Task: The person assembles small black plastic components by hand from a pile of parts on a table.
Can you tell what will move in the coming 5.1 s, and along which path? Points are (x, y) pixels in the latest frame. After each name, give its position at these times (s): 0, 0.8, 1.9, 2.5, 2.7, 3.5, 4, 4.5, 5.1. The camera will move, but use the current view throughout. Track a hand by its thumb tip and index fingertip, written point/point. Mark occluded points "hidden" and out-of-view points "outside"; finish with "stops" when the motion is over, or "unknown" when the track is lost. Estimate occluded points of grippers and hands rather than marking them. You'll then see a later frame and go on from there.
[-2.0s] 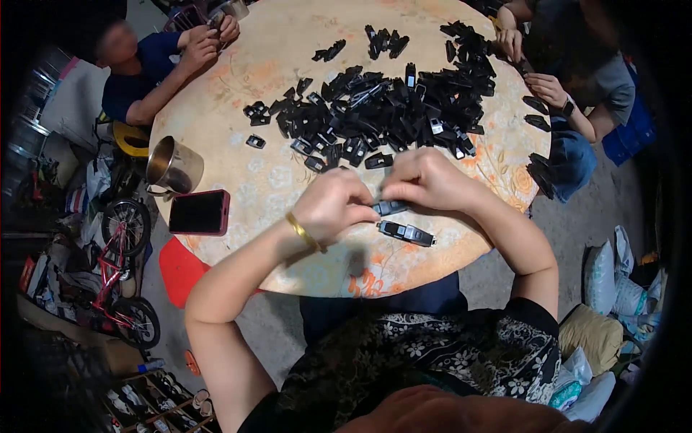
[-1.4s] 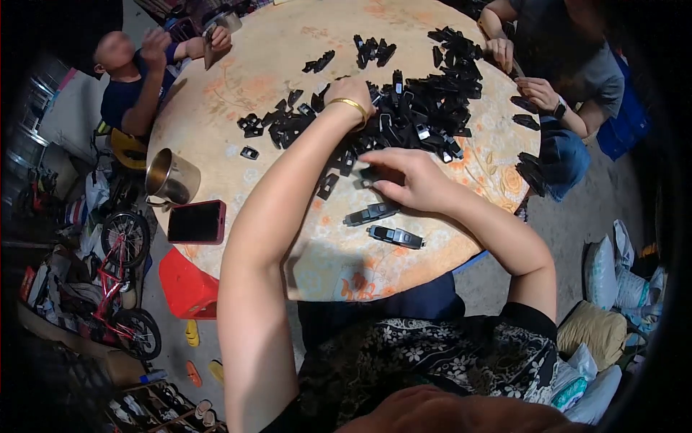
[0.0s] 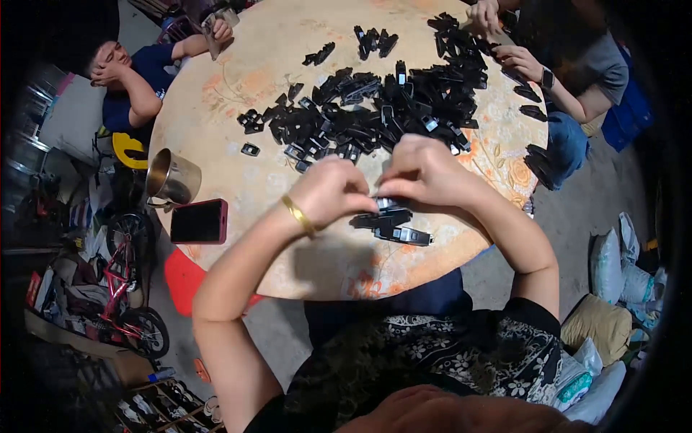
black plastic component: hidden hidden (372, 168) (383, 181) (387, 191) stops
left hand: (368, 187)/(359, 180) (347, 97)/(335, 75) (364, 159)/(360, 152) (376, 195)/(370, 183) (360, 126)/(349, 125) (359, 183)/(356, 172) (374, 185)/(366, 177) (328, 76)/(316, 73) (348, 187)/(354, 163)
right hand: (389, 189)/(388, 172) (402, 142)/(393, 113) (397, 169)/(390, 150) (395, 191)/(390, 172) (389, 160)/(388, 139) (388, 177)/(381, 159) (392, 183)/(385, 167) (383, 160)/(378, 143) (392, 190)/(378, 169)

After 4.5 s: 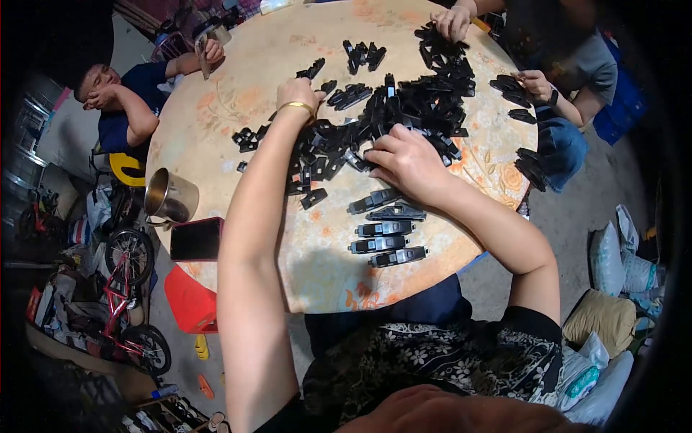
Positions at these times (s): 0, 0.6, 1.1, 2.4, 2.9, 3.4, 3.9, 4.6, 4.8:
black plastic component: (398, 257) (398, 257) (398, 257) (445, 260) hidden hidden hidden hidden hidden
black plastic component: (378, 245) (378, 245) (378, 245) (450, 249) hidden hidden hidden hidden hidden
black plastic component: (385, 228) (385, 228) (385, 228) (457, 241) hidden hidden hidden hidden hidden
black plastic component: hidden (348, 191) (368, 196) (440, 212) hidden hidden hidden hidden hidden
left hand: (323, 92)/(312, 89) (346, 201)/(351, 178) (359, 204)/(362, 187) (432, 275)/(449, 207) (503, 253)/(514, 235) (448, 154)/(451, 147) (394, 192)/(398, 178) (378, 214)/(378, 202) (383, 216)/(379, 201)
right hand: (379, 174)/(373, 157) (389, 202)/(374, 182) (404, 191)/(399, 174) (436, 269)/(444, 221) (489, 236)/(501, 215) (465, 264)/(462, 246) (434, 176)/(429, 162) (388, 161)/(385, 152) (398, 169)/(396, 158)

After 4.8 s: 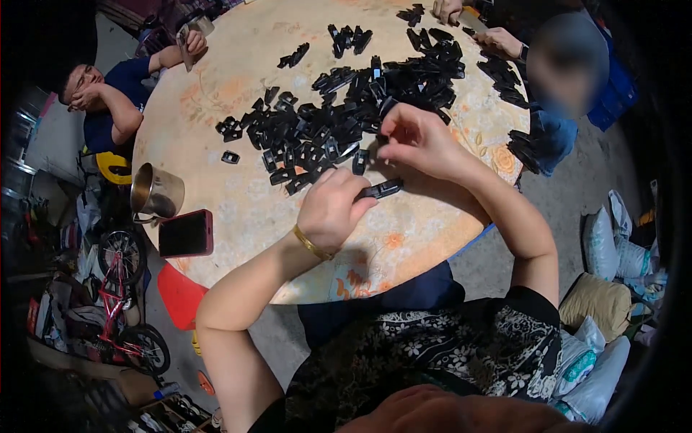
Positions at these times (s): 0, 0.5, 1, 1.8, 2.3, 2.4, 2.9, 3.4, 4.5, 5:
pile of black plastic parts: (344, 114) (344, 114) (344, 114) (344, 114) (344, 114) (344, 114) (344, 114) (347, 106) (366, 112) (375, 117)
black plastic component: (379, 189) (385, 190) (387, 197) (373, 198) (375, 199) (374, 199) (374, 198) hidden (379, 208) (379, 208)
left hand: (370, 202)/(366, 187) (370, 204)/(364, 191) (238, 336)/(167, 262) unknown
right hand: (384, 152)/(383, 141) (419, 197)/(412, 179) (391, 207)/(389, 188) (390, 201)/(388, 181) (392, 202)/(391, 183) (392, 202)/(390, 182) (392, 202)/(390, 182) (308, 209)/(288, 177) (315, 42)/(331, 28) (274, 116)/(271, 114)

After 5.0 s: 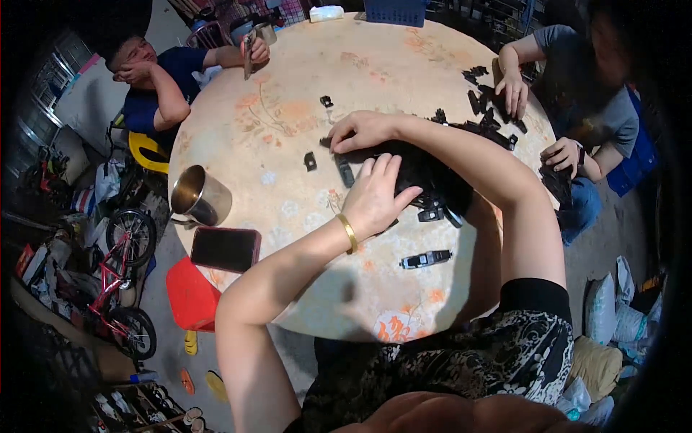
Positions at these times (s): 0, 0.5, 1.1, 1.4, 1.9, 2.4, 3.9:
black plastic component: hidden (347, 225) (380, 256) (442, 248) (436, 251) (444, 258) (447, 280)
left hand: (416, 190)/(396, 155) (335, 214)/(350, 196) (359, 253)/(361, 242) (422, 247)/(421, 233) (421, 241)/(424, 229) (420, 260)/(415, 248) (416, 238)/(422, 222)
right hand: (338, 151)/(333, 146) (430, 211)/(426, 200) (437, 257)/(425, 242) (461, 254)/(456, 234) (456, 260)/(457, 243) (459, 261)/(460, 247) (461, 250)/(459, 234)

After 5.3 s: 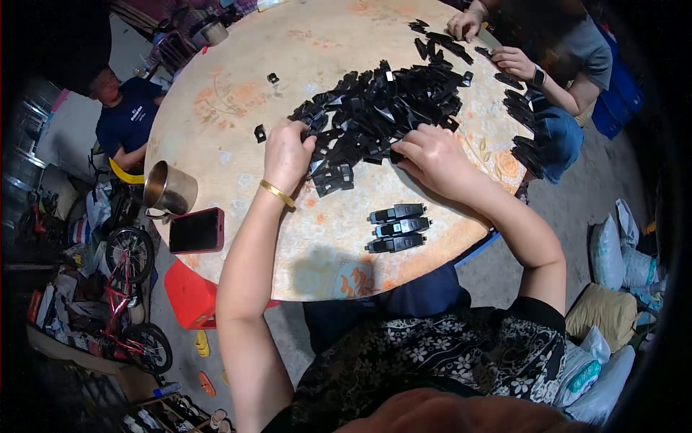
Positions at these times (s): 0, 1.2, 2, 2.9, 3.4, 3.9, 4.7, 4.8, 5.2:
black plastic component: (307, 133) (388, 182) (400, 203) stops
black plastic component: hidden hidden (309, 120) (388, 177) (390, 191) stops
black plastic component: hidden hidden hidden hidden hidden (296, 104) (374, 171) (374, 172) (374, 180)
left hand: (311, 136)/(305, 127) (381, 199)/(374, 185) (308, 125)/(302, 116) (370, 195)/(362, 185) (356, 157)/(347, 153) (299, 118)/(288, 116) (358, 186)/(352, 173) (359, 186)/(353, 173) (370, 191)/(364, 181)
right hand: (403, 165)/(399, 148) (415, 192)/(414, 175) (401, 161)/(393, 144) (411, 187)/(401, 169) (387, 174)/(380, 155) (376, 164)/(374, 143) (399, 172)/(385, 159) (400, 172)/(386, 159) (388, 186)/(379, 173)

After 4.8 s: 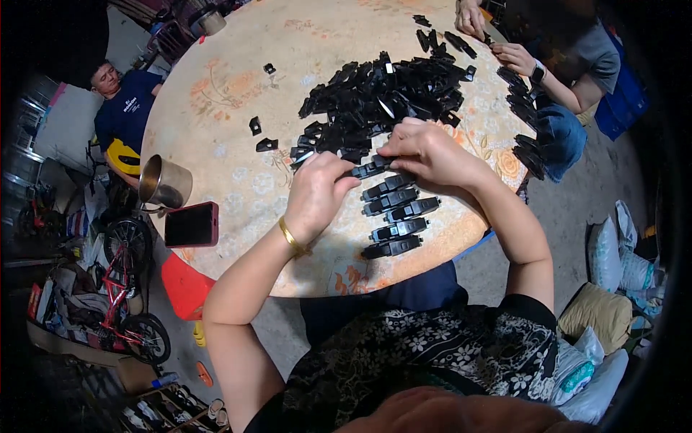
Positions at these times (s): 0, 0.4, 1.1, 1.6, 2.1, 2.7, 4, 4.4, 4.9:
black plastic component: (398, 229) (398, 229) (398, 229) (398, 229) (398, 229) (398, 229) (406, 245) hidden hidden
black plastic component: (370, 168) (369, 177) (365, 193) (365, 193) (365, 193) (365, 193) hidden hidden hidden
black plastic component: hidden hidden hidden (299, 206) (358, 161) (384, 162) (402, 177) (478, 199) hidden
left hand: (355, 181)/(349, 168) (366, 186)/(360, 176) (289, 113)/(288, 104) (290, 205)/(291, 197) (354, 174)/(346, 163) (369, 178)/(363, 165) (368, 270)/(392, 177) (452, 260)/(479, 208) (473, 256)/(475, 245)
right hand: (397, 168)/(383, 154) (385, 182)/(375, 169) (392, 152)/(385, 146) (396, 183)/(379, 170) (399, 153)/(398, 134) (407, 162)/(402, 144) (395, 265)/(392, 206) (464, 250)/(476, 222) (453, 212)/(457, 204)

